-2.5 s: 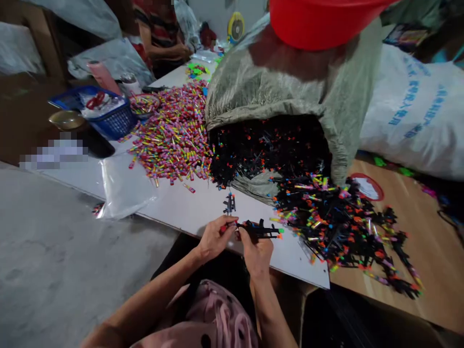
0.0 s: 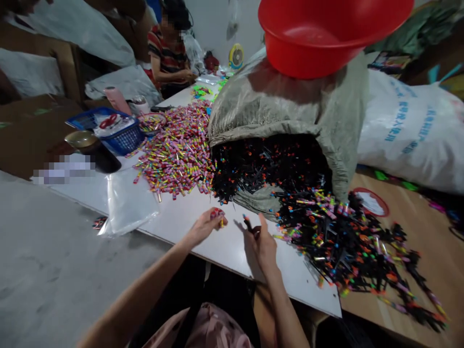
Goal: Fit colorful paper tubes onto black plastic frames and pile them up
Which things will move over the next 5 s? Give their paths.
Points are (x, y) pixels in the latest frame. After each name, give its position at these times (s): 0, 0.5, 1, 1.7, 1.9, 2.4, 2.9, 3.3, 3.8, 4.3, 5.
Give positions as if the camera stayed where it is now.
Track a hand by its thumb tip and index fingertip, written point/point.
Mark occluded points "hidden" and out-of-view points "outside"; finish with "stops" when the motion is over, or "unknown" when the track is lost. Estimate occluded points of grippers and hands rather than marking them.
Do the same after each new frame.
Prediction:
black plastic toy gun frame with blue tip: (251, 227) (258, 241) (262, 237) hidden hidden hidden hidden hidden hidden hidden hidden
black plastic toy gun frame with orange tip: hidden hidden hidden hidden hidden (254, 203) (249, 207) (259, 232) (262, 237) (253, 229) hidden
handful of colorful paper tubes: (218, 217) (229, 232) (234, 243) (226, 229) (228, 209) (231, 206) (227, 216) (232, 225) (236, 231) (232, 240) hidden
left hand: (222, 211)/(222, 213) (241, 231)/(242, 228) (237, 239)/(242, 231) (235, 228)/(233, 226) (238, 210)/(234, 209) (241, 207)/(238, 204) (239, 212)/(236, 213) (242, 226)/(243, 223) (245, 231)/(248, 226) (239, 242)/(244, 238) (200, 188)/(205, 189)
right hand: (251, 231)/(256, 217) (245, 235)/(245, 233) (244, 237)/(242, 240) (255, 188)/(249, 184) (257, 197)/(252, 195) (254, 202)/(252, 200) (243, 227)/(241, 221) (248, 229)/(245, 226) (247, 232)/(245, 232) (248, 231)/(248, 230) (239, 207)/(242, 194)

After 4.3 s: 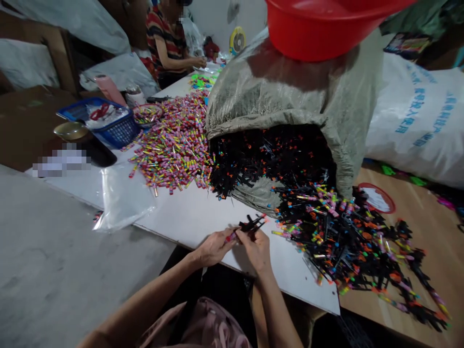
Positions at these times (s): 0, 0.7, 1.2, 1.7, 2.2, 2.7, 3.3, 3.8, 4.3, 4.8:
black plastic toy gun frame with orange tip: hidden hidden (234, 195) (231, 192) (248, 222) (253, 226) hidden hidden hidden hidden
black plastic toy gun frames with blue and orange tips: hidden hidden hidden hidden hidden hidden hidden (229, 200) (233, 230) (236, 224)
handful of colorful paper tubes: hidden hidden hidden (209, 215) (219, 219) (227, 231) (210, 215) (215, 209) (216, 214) (220, 229)
left hand: (237, 239)/(241, 235) (198, 183)/(203, 184) (197, 188)/(200, 190) (214, 207)/(215, 206) (231, 218)/(232, 214) (229, 232)/(235, 222) (220, 215)/(219, 211) (220, 211)/(219, 202) (225, 216)/(225, 207) (226, 231)/(221, 231)
right hand: (246, 228)/(246, 227) (238, 203)/(241, 189) (232, 201)/(236, 190) (227, 196)/(236, 185) (235, 221)/(233, 222) (238, 225)/(236, 230) (241, 194)/(236, 187) (236, 204)/(232, 203) (245, 222)/(243, 221) (243, 233)/(248, 219)

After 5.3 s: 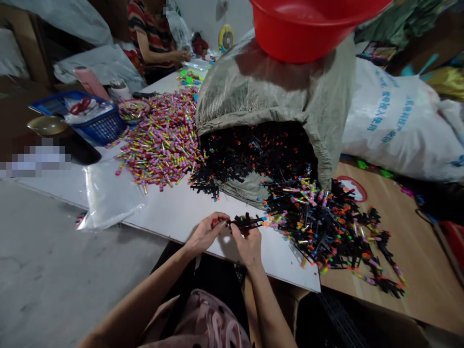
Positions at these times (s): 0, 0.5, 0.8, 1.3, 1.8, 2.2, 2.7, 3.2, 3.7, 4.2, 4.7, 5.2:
bunch of black plastic toy gun frames: hidden hidden hidden hidden hidden hidden hidden (207, 189) (222, 197) (223, 207) (238, 232) (288, 270)
handful of colorful paper tubes: (218, 221) (216, 221) (218, 223) (219, 234) hidden hidden hidden hidden hidden hidden hidden hidden
handful of colorful paper tubes: hidden hidden hidden hidden hidden hidden hidden (190, 196) (179, 202) (185, 206) (197, 201) (233, 229)
thin sack thread: hidden hidden hidden hidden hidden hidden hidden hidden hidden hidden (224, 206) (250, 251)
left hand: (227, 221)/(228, 218) (229, 221)/(228, 221) (230, 219)/(228, 220) (226, 229)/(230, 228) (169, 179)/(164, 171) (166, 178)/(170, 175) (183, 173)/(187, 172) (198, 191)/(197, 194) (188, 201)/(183, 201) (191, 199)/(190, 201) (197, 203)/(199, 202) (229, 232)/(232, 231)
right hand: (235, 222)/(235, 222) (233, 225)/(232, 224) (233, 224)/(232, 223) (229, 223)/(230, 223) (221, 194)/(214, 188) (229, 216)/(217, 208) (227, 190)/(221, 187) (209, 197)/(211, 186) (229, 207)/(227, 201) (236, 216)/(230, 209) (250, 247)/(239, 234) (285, 286)/(277, 268)

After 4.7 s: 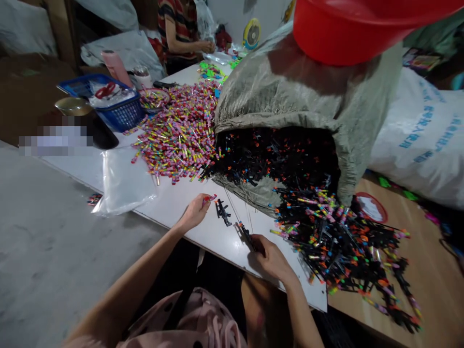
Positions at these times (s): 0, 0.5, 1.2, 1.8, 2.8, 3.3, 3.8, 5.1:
bunch of black plastic toy gun frames: (246, 238) (302, 290) (302, 255) (255, 227) (304, 200) hidden hidden hidden
handful of colorful paper tubes: (208, 200) (243, 235) (84, 224) (226, 221) (197, 199) hidden hidden (196, 185)
red-handled scissors: (106, 91) (106, 91) (106, 91) (106, 91) (106, 91) (106, 86) (177, 120) (224, 198)
thin sack thread: (233, 208) (259, 261) (192, 211) (192, 211) (192, 211) (192, 211) (192, 211) (186, 213)
left hand: (208, 203)/(210, 201) (240, 237)/(242, 237) (100, 224)/(96, 224) (235, 218)/(234, 217) (205, 209)/(212, 200) (111, 90)/(108, 85) (168, 134)/(171, 135) (202, 188)/(200, 194)
right hand: (258, 256)/(247, 240) (297, 306)/(289, 285) (301, 265)/(306, 255) (241, 224)/(241, 222) (258, 215)/(261, 214) unknown

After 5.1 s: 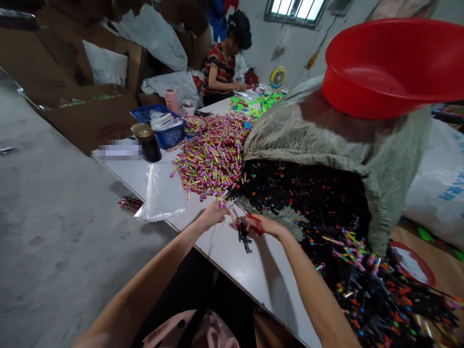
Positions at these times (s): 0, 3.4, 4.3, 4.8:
black plastic toy gun frame: (244, 237) (244, 237) (260, 248) (278, 262)
handful of colorful paper tubes: (223, 206) hidden (251, 239) (251, 257)
red-handled scissors: (250, 223) (162, 122) stops
left hand: (228, 209)/(226, 214) (207, 131)/(204, 133) (264, 243)/(258, 239) (263, 264)/(257, 262)
right hand: (244, 219)/(246, 225) (205, 234)/(197, 233) (256, 256)/(254, 250) (267, 263)/(264, 262)

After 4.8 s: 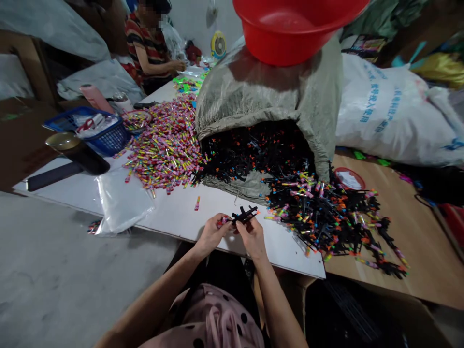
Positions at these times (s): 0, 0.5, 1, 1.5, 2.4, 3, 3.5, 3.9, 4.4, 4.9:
black plastic toy gun frame: (244, 217) (246, 223) (254, 228) (244, 226) (222, 225) (226, 229) (229, 234) (231, 234) (236, 237) (236, 236)
handful of colorful paper tubes: (223, 222) (223, 222) (227, 225) (226, 235) (209, 251) (203, 257) (204, 258) (203, 263) (210, 265) (210, 263)
left hand: (233, 223)/(230, 224) (231, 221)/(234, 218) (232, 222)/(237, 221) (227, 236)/(234, 232) (227, 221)/(228, 223) (231, 232)/(231, 238) (235, 236)/(235, 240) (236, 238)/(234, 244) (242, 239)/(239, 245) (241, 238)/(238, 244)
right hand: (235, 221)/(235, 221) (236, 223)/(234, 225) (237, 226)/(235, 227) (233, 228)/(234, 231) (252, 199)/(246, 197) (240, 224)/(233, 219) (237, 226)/(235, 220) (238, 227)/(238, 225) (243, 228)/(242, 228) (245, 228)/(244, 222)

